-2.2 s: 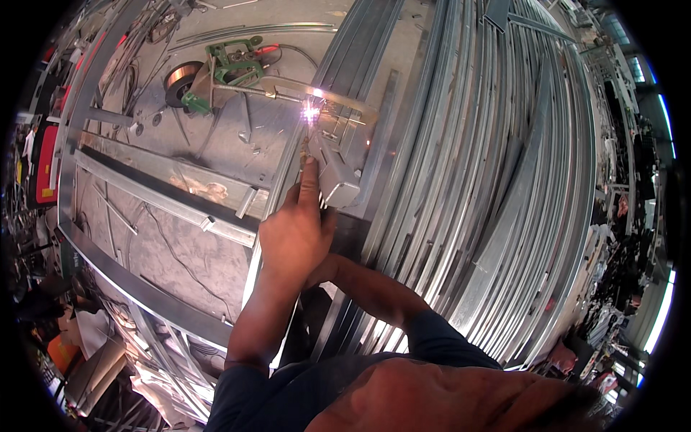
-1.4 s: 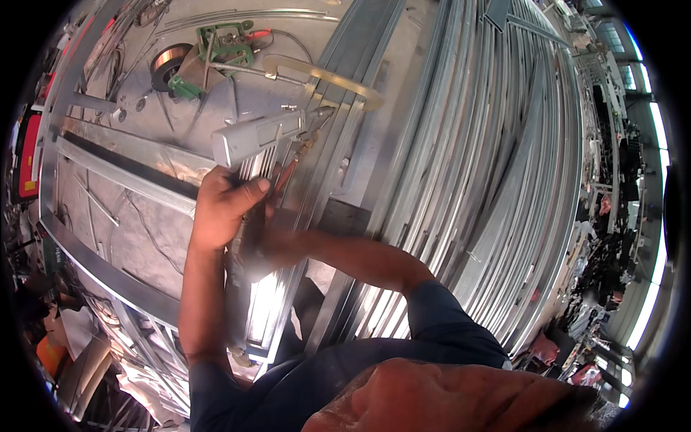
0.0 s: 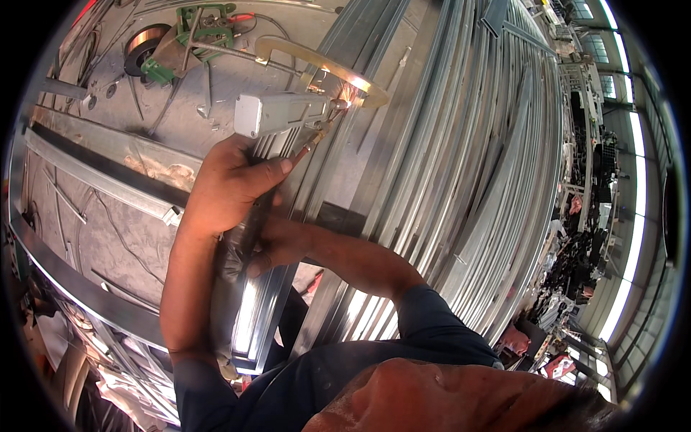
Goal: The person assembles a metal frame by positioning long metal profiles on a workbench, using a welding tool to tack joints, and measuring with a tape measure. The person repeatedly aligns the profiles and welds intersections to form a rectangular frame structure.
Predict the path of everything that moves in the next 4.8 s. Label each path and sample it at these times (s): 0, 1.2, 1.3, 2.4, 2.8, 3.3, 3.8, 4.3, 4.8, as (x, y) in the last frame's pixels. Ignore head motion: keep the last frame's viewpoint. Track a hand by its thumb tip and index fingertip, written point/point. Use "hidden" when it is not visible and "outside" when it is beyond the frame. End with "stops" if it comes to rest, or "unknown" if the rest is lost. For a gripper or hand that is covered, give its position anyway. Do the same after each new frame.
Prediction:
gray handheld laser welding gun: (278, 113) (271, 127) (271, 128) (260, 106) (261, 104) (262, 106) (262, 111) (260, 117) (307, 174)
left hand: (286, 163)/(281, 169) (280, 177)/(278, 182) (279, 179)/(279, 182) (267, 156)/(270, 147) (267, 153)/(270, 143) (270, 156)/(272, 145) (267, 162)/(270, 154) (265, 170)/(267, 164) (303, 225)/(289, 147)
right hand: (250, 282)/(230, 265) (245, 291)/(230, 274) (246, 291)/(233, 276) (237, 267)/(225, 260) (236, 266)/(223, 257) (238, 267)/(223, 258) (236, 274)/(224, 265) (233, 279)/(223, 269) (267, 320)/(233, 300)

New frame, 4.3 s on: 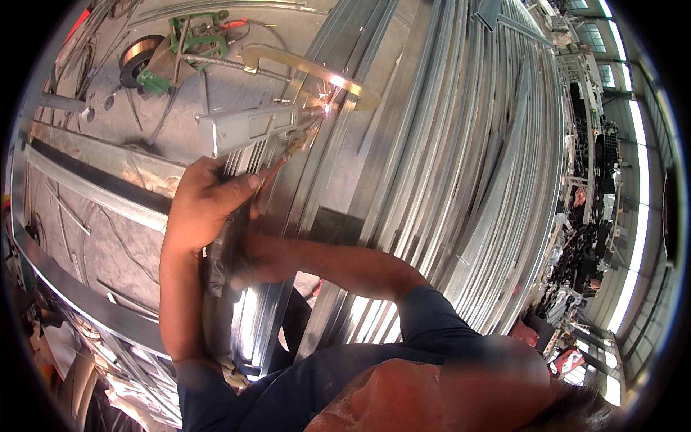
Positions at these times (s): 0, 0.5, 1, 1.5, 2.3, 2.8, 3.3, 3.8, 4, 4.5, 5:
gray handheld laser welding gun: (250, 127) (297, 182) (344, 171) (343, 162) (340, 161) (335, 165) (332, 170) (337, 186) (335, 197) (97, 240) (182, 124)
left hand: (257, 181)/(259, 174) (297, 234)/(278, 158) (334, 217)/(337, 154) (331, 209)/(333, 148) (335, 214)/(325, 146) (333, 216)/(315, 149) (329, 224)/(315, 153) (332, 238)/(324, 163) (334, 253)/(328, 178) (111, 290)/(61, 215) (178, 143)/(180, 110)
right hand: (231, 288)/(223, 278) (267, 327)/(234, 308) (293, 321)/(250, 315) (300, 321)/(256, 316) (298, 318)/(254, 314) (296, 316)/(252, 312) (295, 317)/(249, 312) (295, 321)/(248, 317) (297, 329)/(249, 326) (270, 250)/(245, 241) (269, 173)/(353, 160)

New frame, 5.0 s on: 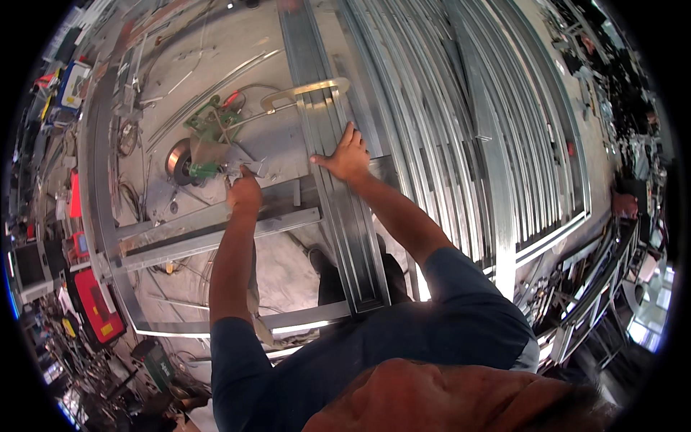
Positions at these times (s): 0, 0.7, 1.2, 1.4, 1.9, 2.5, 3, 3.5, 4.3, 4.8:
left hand: (249, 184)/(238, 165) (228, 161)/(219, 154) (223, 119)/(226, 131) (225, 119)/(229, 129) (232, 136)/(232, 122) (224, 137)/(218, 122) (227, 131)/(230, 124) (217, 142)/(226, 120) (226, 119)/(232, 119) (222, 145)/(224, 130)
right hand: (314, 161)/(356, 123) (326, 145)/(352, 131) (325, 147)/(353, 135) (326, 146)/(352, 134) (329, 148)/(356, 137) (328, 148)/(353, 137) (329, 148)/(355, 137) (328, 150)/(354, 140) (325, 149)/(352, 138) (334, 153)/(360, 141)

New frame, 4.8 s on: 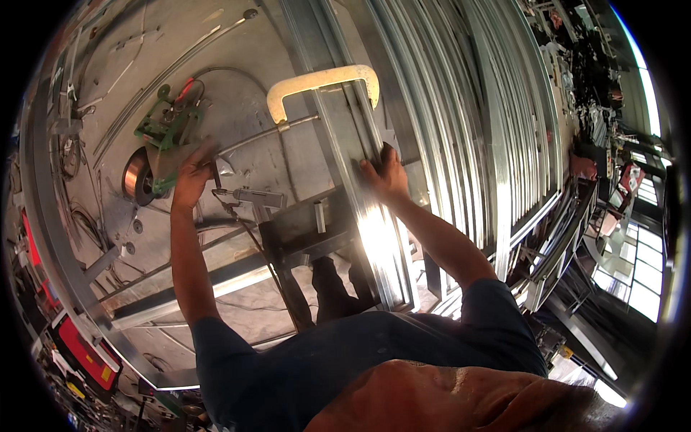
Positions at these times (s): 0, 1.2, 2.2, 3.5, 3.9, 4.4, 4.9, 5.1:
gray handheld laser welding gun: (259, 199) (259, 199) (259, 199) (259, 197) (260, 211) (360, 361) (380, 294) (379, 286)
brass-colored C-clamp: (318, 79) (320, 82) outside hidden hidden hidden hidden hidden
left hand: (212, 162)/(212, 141) (217, 138)/(217, 141) (196, 20)/(208, 17) (272, 220)/(246, 200) (264, 229)/(241, 211) (362, 358)/(331, 357) (387, 293)/(373, 285) (386, 285)/(375, 277)
right hand: (362, 164)/(384, 147) (363, 127)/(377, 100) (396, 98)/(423, 77) (394, 105)/(418, 87) (389, 103)/(413, 84) (389, 102)/(414, 82) (401, 129)/(423, 104) (401, 129)/(423, 104)

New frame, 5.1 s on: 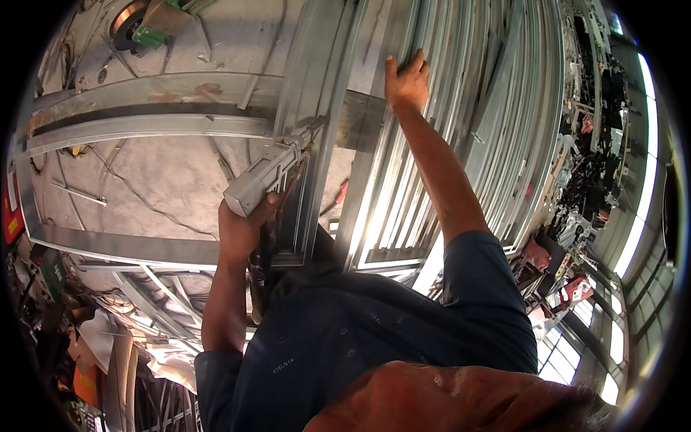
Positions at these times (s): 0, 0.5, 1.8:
left hand: (275, 194)/(268, 181) (284, 189)/(274, 172) (292, 192)/(279, 175)

